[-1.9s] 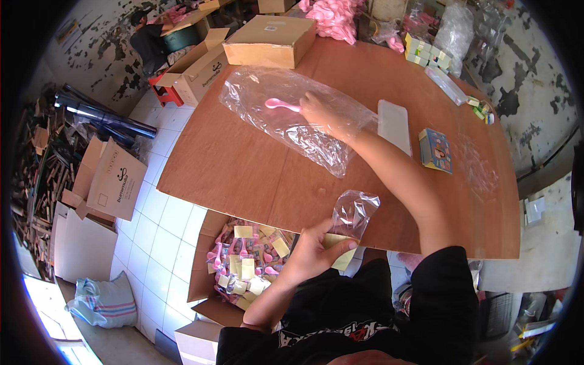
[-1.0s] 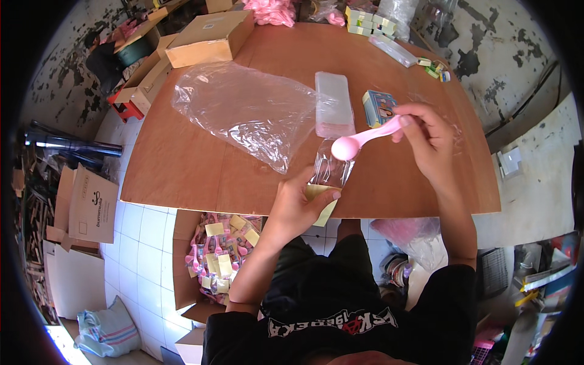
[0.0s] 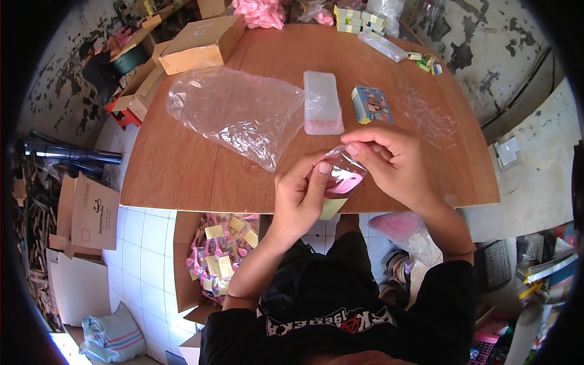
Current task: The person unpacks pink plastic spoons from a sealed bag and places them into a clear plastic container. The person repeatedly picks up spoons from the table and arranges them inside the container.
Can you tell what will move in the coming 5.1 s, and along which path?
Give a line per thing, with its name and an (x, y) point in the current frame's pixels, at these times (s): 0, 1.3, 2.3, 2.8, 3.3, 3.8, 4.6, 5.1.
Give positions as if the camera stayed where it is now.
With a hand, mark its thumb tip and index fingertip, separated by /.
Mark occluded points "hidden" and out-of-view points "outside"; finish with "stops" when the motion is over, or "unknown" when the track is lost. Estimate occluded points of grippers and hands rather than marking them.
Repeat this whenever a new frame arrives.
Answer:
pink plastic spoon: (342, 187) (349, 177) (348, 146) (341, 156) (343, 163) (341, 165) hidden hidden
small clear pouch with yellow card: (338, 182) (345, 175) (340, 159) (338, 172) (337, 189) (334, 191) (227, 253) hidden
left hand: (325, 165)/(332, 156) (325, 156)/(332, 149) (349, 166)/(341, 128) (317, 147)/(324, 142) (311, 154)/(319, 150) (319, 169)/(318, 157) (220, 251)/(211, 233) (241, 262)/(233, 253)
right hand: (352, 152)/(346, 143) (436, 100)/(429, 92) (362, 121)/(357, 103) (352, 148)/(344, 144) (361, 161)/(353, 156) (354, 174)/(351, 161) (366, 185)/(361, 168) (365, 225)/(359, 213)

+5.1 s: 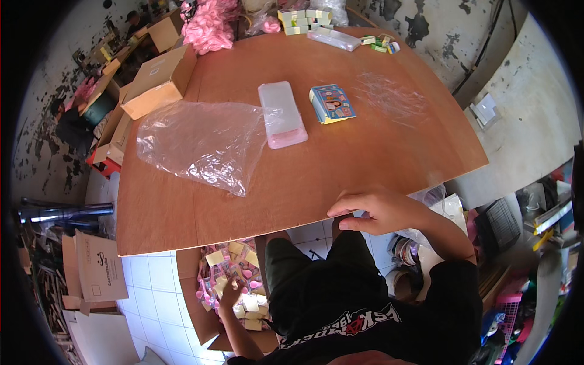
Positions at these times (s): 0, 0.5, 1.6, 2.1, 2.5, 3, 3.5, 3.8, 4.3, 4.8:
large empty clear plastic bag: (205, 141) (205, 141) (262, 162) (289, 143) (264, 173) (209, 184) (202, 197) (200, 200) (203, 197) (202, 194)
clear bag stuffed with plastic scraps: (328, 9) (328, 9) (328, 9) (328, 9) (328, 9) (328, 9) (328, 9) (328, 9) outside outside
left hand: (246, 284)/(237, 277) (250, 273)/(259, 269) (238, 162)/(250, 142) (307, 194)/(277, 125) (274, 180)/(269, 149) (211, 183)/(204, 178) (205, 197)/(196, 189) (202, 202)/(196, 190) (205, 196)/(198, 187) (204, 192)/(197, 182)
right hand: (344, 227)/(336, 215) (264, 154)/(235, 140) (267, 170)/(244, 147) (280, 145)/(270, 136) (276, 177)/(253, 169) (339, 34)/(339, 33) (339, 28)/(342, 28) (337, 27)/(342, 26) (351, 25)/(361, 24) (358, 25)/(358, 27)

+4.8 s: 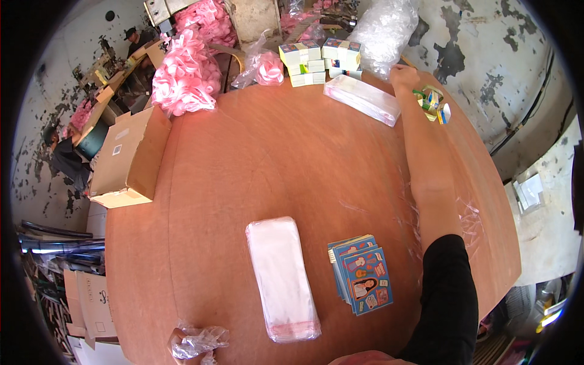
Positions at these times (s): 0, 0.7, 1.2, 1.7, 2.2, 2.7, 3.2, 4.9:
large empty clear plastic bag: (200, 341) (204, 339) (215, 347) (381, 264) (401, 110) (481, 148) hidden hidden
clear bag stuffed with plastic scraps: (385, 33) (438, 28) (312, 147) (307, 175) (345, 107) (308, 101) (354, 318) (362, 276)
left hand: (201, 345)/(191, 334) (208, 344)/(200, 339) (213, 352)/(198, 331) (375, 305)/(348, 166) (341, 113)/(281, 77) (354, 155)/(211, 53) (175, 25)/(215, 54) (315, 195)/(273, 124)
right hand: (392, 67)/(392, 68) (426, 61)/(424, 56) (358, 161)/(363, 148) (380, 258)/(407, 203) (393, 123)/(376, 111) (461, 177)/(493, 130) unknown

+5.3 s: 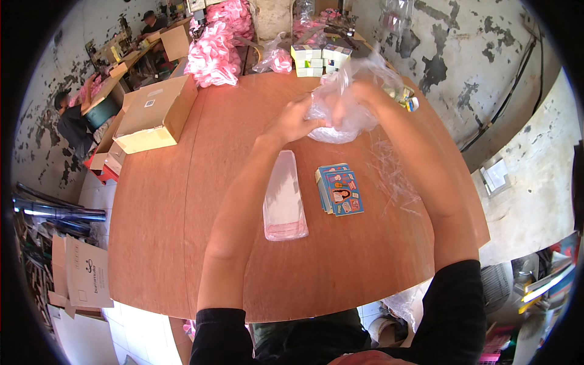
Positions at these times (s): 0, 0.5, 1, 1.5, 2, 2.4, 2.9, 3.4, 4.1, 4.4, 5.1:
clear bag stuffed with plastic scraps: (345, 102) (297, 52) (288, 52) (345, 25) (387, 27) (359, 32) (336, 24) stops
left hand: (326, 127)/(323, 95) (279, 64)/(272, 56) (246, 50)/(244, 71) (240, 67)/(223, 53) (229, 228)/(216, 200) (232, 234)/(215, 207) (231, 233)/(216, 204) outside (270, 330)/(271, 333) (268, 311)/(269, 313) (268, 325)/(270, 322)
right hand: (335, 123)/(325, 102) (365, 57)/(348, 34) (350, 75)/(379, 20) (389, 53)/(395, 39) (394, 53)/(405, 51) (367, 54)/(380, 47) (357, 62)/(364, 52) (395, 330)/(381, 320) (360, 318)/(364, 320) (358, 305)/(362, 305) (366, 324)/(369, 320)

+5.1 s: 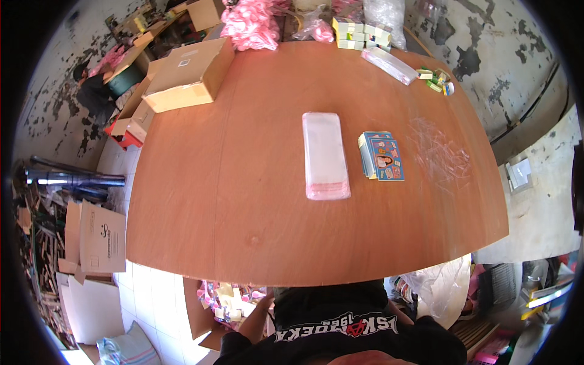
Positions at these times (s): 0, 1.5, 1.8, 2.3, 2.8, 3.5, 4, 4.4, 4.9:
bag of pink spoons: (250, 26) (253, 26) (259, 24) (274, 20) (298, 19) (319, 64) (295, 82) (300, 87) (286, 91)
left hand: (284, 296)/(286, 293) (213, 235)/(204, 203) unknown
right hand: (380, 305)/(383, 302) (257, 26)/(262, 26) (274, 18)/(277, 16) (305, 6)/(304, 2) outside (376, 6)/(361, 0) (305, 22)/(294, 23) (297, 40)/(291, 43) (296, 61)/(289, 55)

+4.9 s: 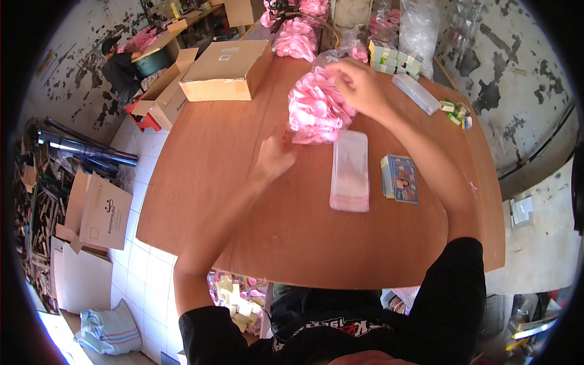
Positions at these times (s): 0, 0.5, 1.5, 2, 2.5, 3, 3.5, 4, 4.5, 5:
bag of pink spoons: (320, 103) (327, 107) (315, 106) (319, 112) (317, 118) (316, 118) (319, 116) (320, 116) (320, 119) (320, 122)
left hand: (297, 142)/(291, 129) (304, 151)/(302, 147) (285, 114)/(286, 123) (290, 118)/(290, 130) (307, 135)/(308, 150) (306, 165)/(307, 159) (301, 156)/(310, 145) (297, 153)/(301, 144) (303, 160)/(301, 162) (301, 161)/(305, 168)
right hand: (334, 77)/(328, 70) (335, 146)/(331, 142) (354, 143)/(346, 138) (336, 146)/(333, 143) (323, 155)/(324, 149) (329, 154)/(330, 150) (331, 151)/(328, 147) (329, 153)/(326, 149) (328, 158)/(325, 157) (320, 166)/(324, 164)

